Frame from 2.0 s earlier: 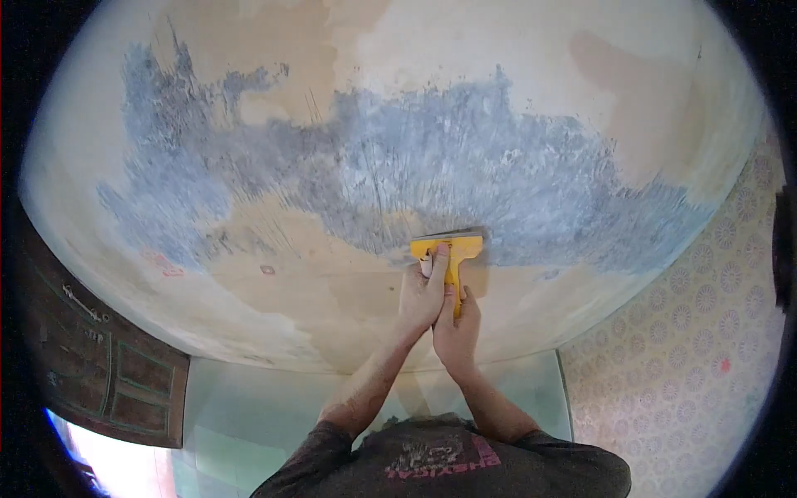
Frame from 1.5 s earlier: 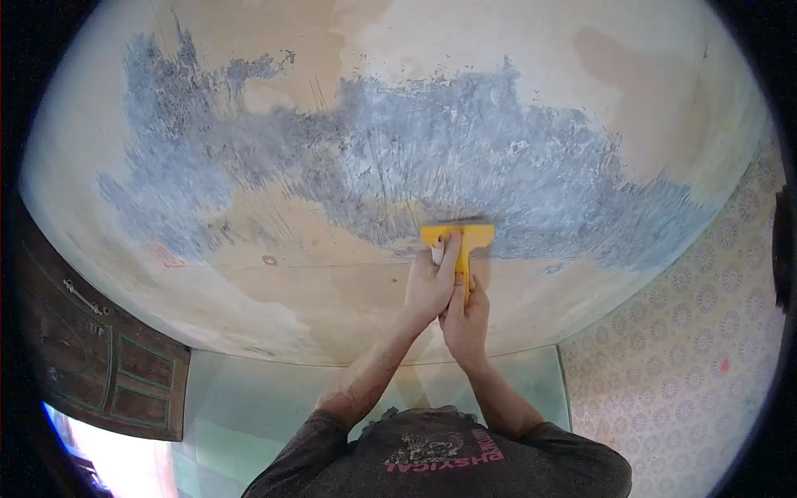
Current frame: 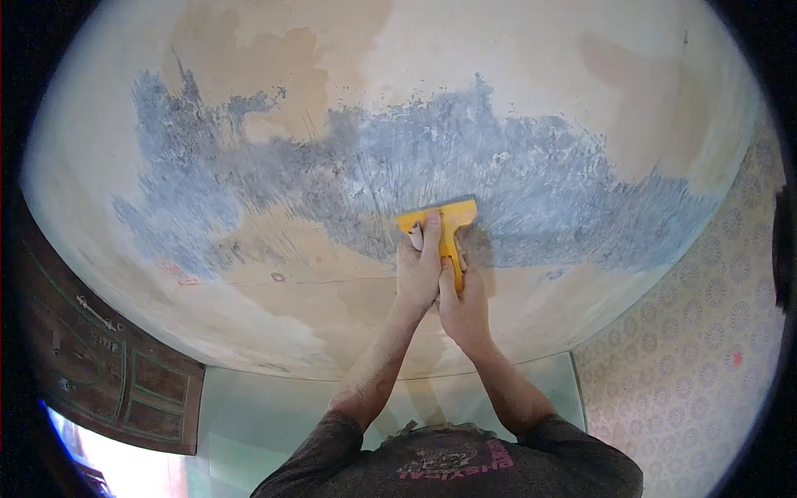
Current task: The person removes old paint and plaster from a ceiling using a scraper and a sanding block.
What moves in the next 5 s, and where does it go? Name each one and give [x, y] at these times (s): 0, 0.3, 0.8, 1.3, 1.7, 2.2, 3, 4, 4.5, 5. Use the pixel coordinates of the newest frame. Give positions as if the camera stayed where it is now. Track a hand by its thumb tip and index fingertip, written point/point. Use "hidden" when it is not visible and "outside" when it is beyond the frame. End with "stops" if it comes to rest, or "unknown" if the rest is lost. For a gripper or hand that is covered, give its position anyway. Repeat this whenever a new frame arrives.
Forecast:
yellow scraper: [446, 227] [437, 229] [431, 230] [446, 243] [446, 230] [428, 226] [422, 252] [455, 250] [458, 253] [464, 267]
folded piece of sandpaper: [416, 238] [406, 241] [399, 240] [415, 251] [415, 240] [397, 238] [393, 258] [429, 266] [432, 268] [441, 279]
left hand: [430, 216]/[443, 235] [427, 222]/[433, 232] [420, 225]/[426, 232] [431, 229]/[443, 245] [428, 225]/[434, 229] [426, 232]/[418, 212] [413, 251]/[418, 247] [442, 245]/[461, 265] [444, 247]/[454, 263] [454, 259]/[465, 272]
right hand: [444, 264]/[440, 258] [436, 273]/[439, 267] [432, 271]/[432, 260] [438, 280]/[440, 266] [445, 275]/[447, 264] [428, 276]/[433, 269] [422, 290]/[424, 289] [458, 282]/[457, 272] [459, 282]/[461, 283] [467, 294]/[466, 293]

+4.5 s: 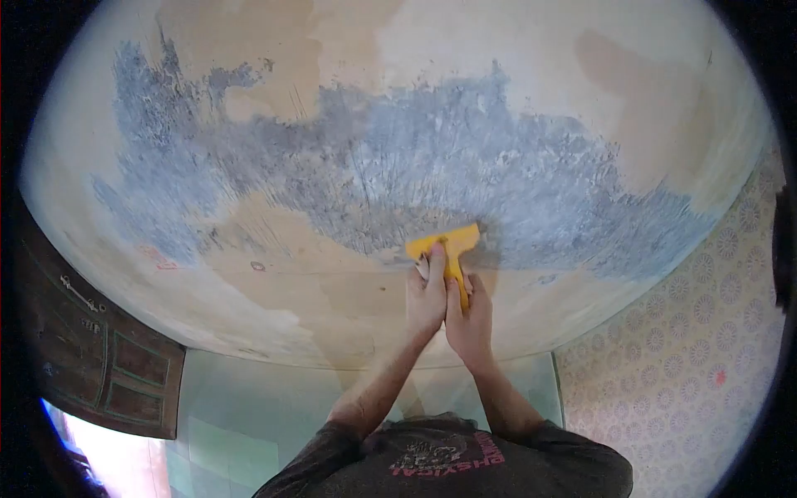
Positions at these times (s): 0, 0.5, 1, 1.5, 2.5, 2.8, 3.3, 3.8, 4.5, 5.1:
yellow scraper: [451, 253] [456, 267] [451, 262] [437, 254] [439, 255] [443, 270] [406, 420] [365, 426] [429, 299] [455, 220]
folded piece of sandpaper: [422, 268] [431, 279] [424, 274] [409, 266] [409, 262] [417, 274] hidden hidden [397, 323] [421, 239]
left hand: [437, 246]/[446, 263] [446, 259]/[456, 273] [435, 253]/[446, 263] [423, 245]/[432, 243] [427, 243]/[443, 259] [429, 257]/[444, 269] [405, 424]/[400, 435] [366, 434]/[364, 442] [418, 309]/[442, 324] [437, 227]/[442, 246]
right hand: [450, 284]/[452, 284] [457, 297]/[456, 294] [449, 288]/[452, 282] [438, 287]/[442, 277] [440, 284]/[447, 279] [440, 297]/[446, 302] [405, 435]/[402, 443] [368, 445]/[365, 431] [433, 329]/[411, 337] [457, 261]/[434, 257]

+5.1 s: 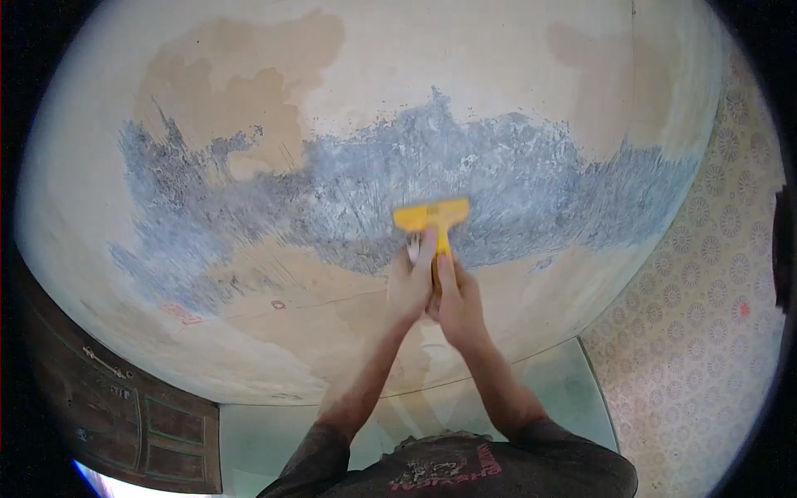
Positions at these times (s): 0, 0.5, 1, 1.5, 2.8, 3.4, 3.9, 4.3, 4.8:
yellow scraper: [438, 227] [447, 232] [448, 234] [445, 229] [431, 175] [427, 260] [396, 290] [392, 282] [430, 354]
folded piece of sandpaper: [413, 249] [420, 257] [426, 250] [422, 243] [402, 201] [403, 281] [379, 308] [377, 304] [407, 381]
left hand: [424, 235]/[433, 252] [437, 238]/[436, 244] [442, 234]/[452, 252] [436, 223]/[450, 243] [418, 191]/[432, 197] [418, 263]/[424, 263] [386, 291]/[402, 300] [385, 286]/[403, 299] [423, 354]/[427, 368]
right hand: [447, 260]/[428, 262] [451, 267]/[437, 262] [452, 265]/[437, 261] [451, 257]/[433, 256] [441, 209]/[423, 205] [433, 280]/[419, 276] [398, 312]/[396, 306] [401, 307]/[401, 301] [432, 366]/[425, 382]

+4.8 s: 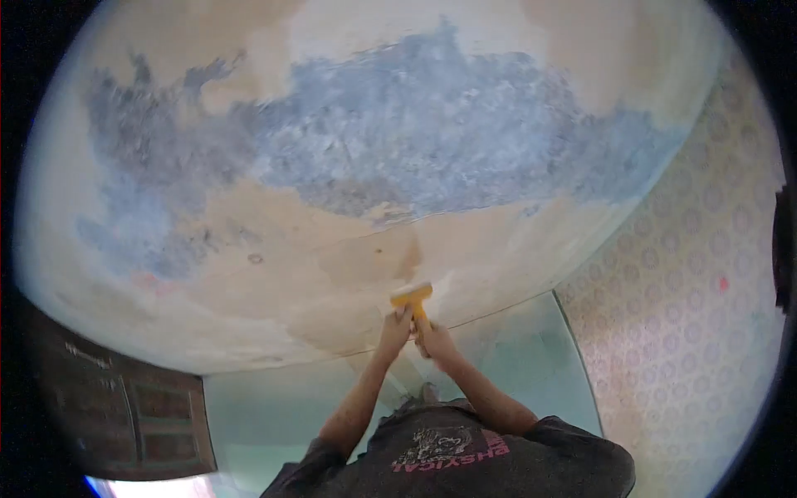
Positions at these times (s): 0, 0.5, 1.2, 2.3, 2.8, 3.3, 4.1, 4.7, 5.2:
yellow scraper: [416, 304] [455, 346] [449, 356] [532, 315] [549, 300] [543, 280] [509, 289] [490, 281] [492, 283]
folded piece of sandpaper: [397, 333] [418, 383] [431, 378] [503, 352] [520, 336] [518, 325] [268, 128] [369, 201] [278, 175]
left hand: [408, 304]/[413, 319] [418, 369]/[420, 374] [434, 376]/[432, 377] [489, 353]/[487, 351] [515, 338]/[513, 339] [516, 342]/[517, 328] [275, 173]/[254, 149] [350, 227]/[343, 185] [276, 212]/[268, 187]
right hand: [420, 316]/[413, 333] [443, 365]/[444, 377] [431, 394]/[441, 389] [521, 348]/[528, 345] [526, 334]/[539, 333] [523, 313]/[534, 313] [495, 311]/[500, 318] [478, 301]/[483, 311] [480, 300]/[487, 312]

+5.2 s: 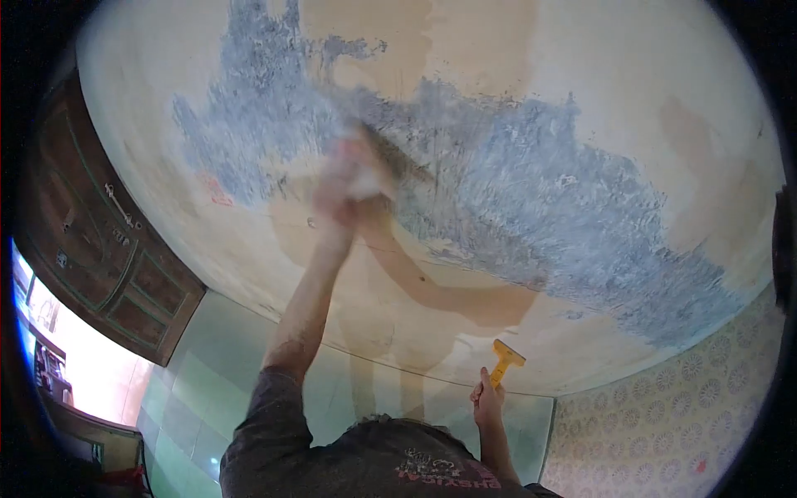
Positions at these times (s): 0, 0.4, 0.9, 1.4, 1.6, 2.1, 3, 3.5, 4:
yellow scraper: [504, 361] [505, 365] [503, 365] [516, 383] [520, 380] [525, 386] [537, 381] [506, 312] [471, 294]
folded piece of sandpaper: [371, 166] [413, 196] [393, 140] [415, 119] [543, 280] [593, 191] [434, 241] [365, 274] [360, 339]
left hand: [353, 195]/[358, 170] [397, 210]/[408, 186] [415, 198]/[424, 162] [443, 183]/[443, 150] [500, 261]/[515, 244] [548, 219]/[587, 210] [433, 257]/[431, 229] [372, 297]/[374, 290] [359, 340]/[353, 327]
right hand: [485, 370]/[484, 384] [504, 375]/[488, 384] [499, 379]/[489, 384] [511, 394]/[500, 398] [515, 392]/[503, 395] [520, 396]/[508, 400] [529, 395]/[525, 395] [504, 332]/[500, 325] [466, 312]/[463, 306]

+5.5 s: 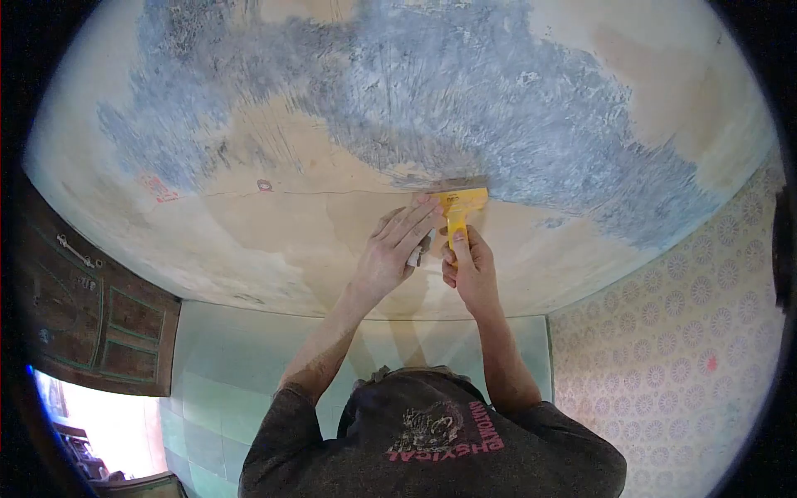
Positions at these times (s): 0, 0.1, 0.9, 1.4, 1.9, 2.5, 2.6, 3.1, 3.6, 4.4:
yellow scraper: [456, 214] [457, 211] [457, 189] [456, 181] [466, 184] [471, 186] [474, 189] [473, 189] [460, 185] [457, 182]
folded piece of sandpaper: [417, 251] [421, 253] [442, 245] [445, 245] [448, 246] [455, 246] [459, 248] [453, 248] [441, 245] [435, 235]
left hand: [418, 243]/[438, 210] [422, 246]/[441, 212] [441, 240]/[455, 204] unknown
right hand: [457, 231]/[444, 236] [458, 228]/[443, 236] [463, 209]/[465, 203] [460, 201]/[463, 196] [467, 204]/[471, 200] [475, 206]/[483, 198] [473, 210]/[479, 204] [477, 209]/[482, 202] [461, 206]/[467, 195] [457, 202]/[464, 197]

